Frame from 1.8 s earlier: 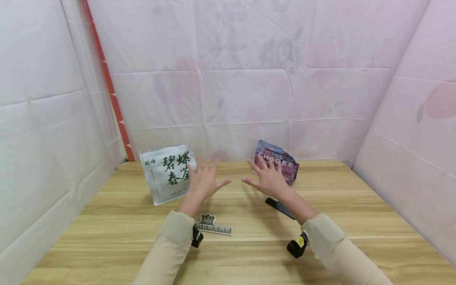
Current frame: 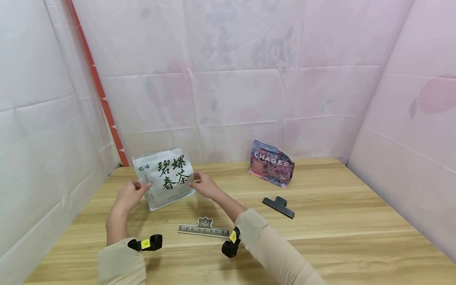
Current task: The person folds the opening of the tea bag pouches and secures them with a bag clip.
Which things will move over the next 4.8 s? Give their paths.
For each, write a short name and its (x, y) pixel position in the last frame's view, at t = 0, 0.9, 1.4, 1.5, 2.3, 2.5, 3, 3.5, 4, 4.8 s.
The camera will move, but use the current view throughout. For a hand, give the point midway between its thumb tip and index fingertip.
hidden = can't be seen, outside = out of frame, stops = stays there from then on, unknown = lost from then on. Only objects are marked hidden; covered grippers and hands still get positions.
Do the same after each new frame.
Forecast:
white tea pouch with green Chinese characters: (166, 179) (173, 181) (180, 180) (180, 179) (185, 178) stops
left hand: (148, 187) (156, 181) (166, 174) (166, 174) (174, 174) (176, 173) (176, 172) (176, 172) (177, 171) (180, 152)
right hand: (195, 180) (204, 183) (211, 183) (211, 183) (214, 178) unknown

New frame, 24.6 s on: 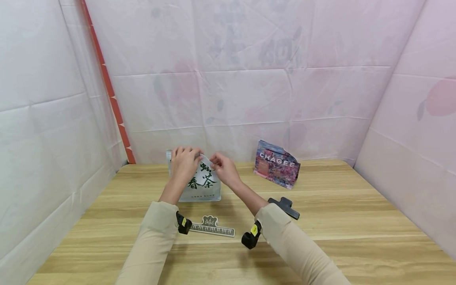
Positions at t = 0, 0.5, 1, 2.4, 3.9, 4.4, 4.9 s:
right hand: (216, 165) (218, 167) (218, 167) (218, 167) (221, 170) (214, 202) (214, 221)

